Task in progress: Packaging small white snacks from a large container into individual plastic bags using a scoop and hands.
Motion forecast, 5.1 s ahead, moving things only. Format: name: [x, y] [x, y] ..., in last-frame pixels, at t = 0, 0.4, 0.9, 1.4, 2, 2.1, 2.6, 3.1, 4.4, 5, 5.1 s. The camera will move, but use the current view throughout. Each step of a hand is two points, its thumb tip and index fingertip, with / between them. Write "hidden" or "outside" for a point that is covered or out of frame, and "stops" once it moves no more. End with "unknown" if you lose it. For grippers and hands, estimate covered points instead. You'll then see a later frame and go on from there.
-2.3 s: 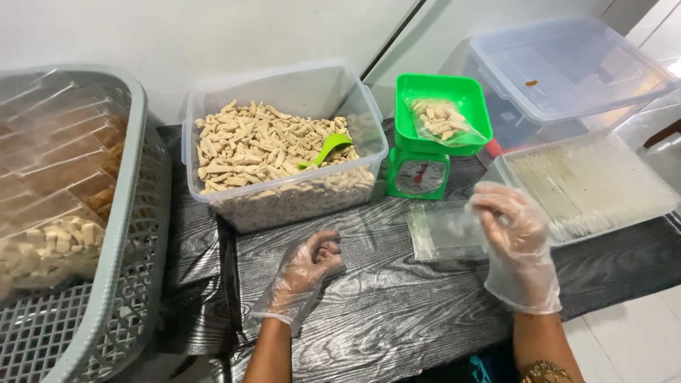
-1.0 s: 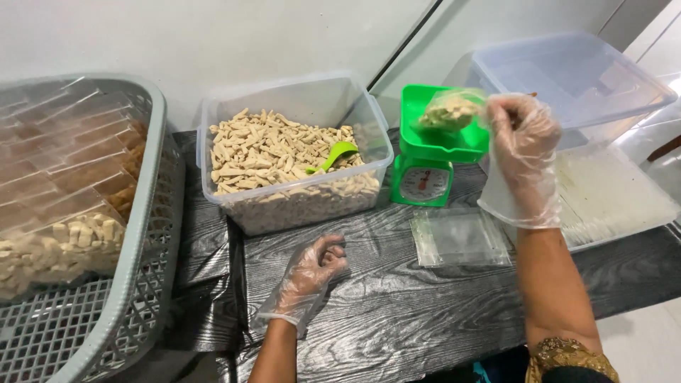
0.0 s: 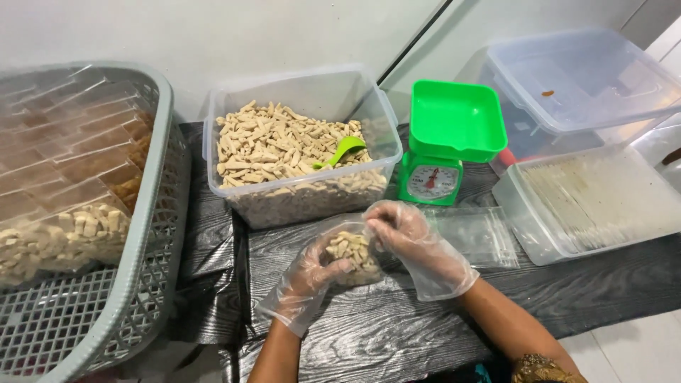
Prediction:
small clear plastic bag of white snacks: [352, 254] [346, 281] [341, 274] [342, 272] [344, 275] [344, 273] [344, 274] [348, 264] [354, 244] [358, 227] [359, 227]
left hand: [356, 266]/[354, 230] [341, 245]/[341, 241] [328, 231]/[330, 234] [326, 238]/[332, 233] [333, 245]/[337, 246] [332, 241]/[335, 240] [334, 240]/[338, 246] [364, 264]/[345, 233] [304, 228]/[336, 235] [321, 233]/[321, 230] [316, 234]/[320, 230]
right hand: [368, 224]/[365, 225] [344, 235]/[350, 241] [346, 235]/[349, 241] [348, 237]/[348, 235] [342, 240]/[341, 243] [342, 239]/[341, 240] [341, 241]/[337, 241] [354, 227]/[350, 227] [372, 201]/[376, 205] [382, 189]/[387, 195] [386, 189]/[390, 194]

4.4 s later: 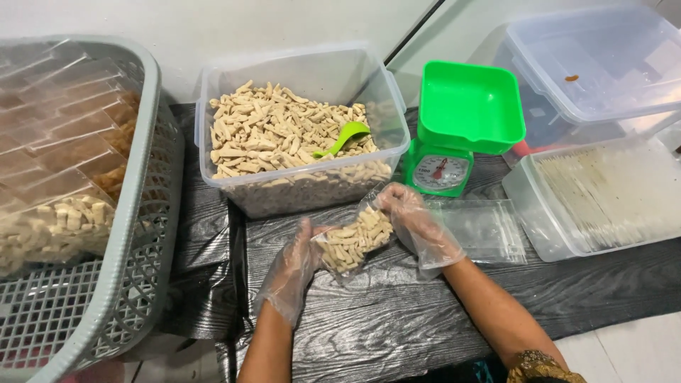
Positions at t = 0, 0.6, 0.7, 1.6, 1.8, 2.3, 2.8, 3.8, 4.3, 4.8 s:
small clear plastic bag of white snacks: [355, 239] [360, 222] [361, 221] [357, 221] [355, 221] [356, 221] [356, 219] [350, 251] [349, 253] [360, 247]
left hand: [304, 222]/[337, 230] [321, 226]/[321, 223] [317, 228]/[320, 224] [320, 227]/[322, 226] [316, 226]/[316, 223] [320, 227]/[322, 223] [320, 236]/[312, 212] [329, 238]/[324, 221] [330, 243]/[330, 231] [324, 256]/[327, 223]
right hand: [375, 193]/[380, 198] [386, 182]/[391, 188] [391, 182]/[395, 188] [392, 182]/[394, 189] [388, 183]/[393, 189] [387, 184]/[387, 188] [385, 186]/[389, 189] [331, 231]/[327, 225] [335, 232]/[331, 221] [378, 233]/[373, 217]

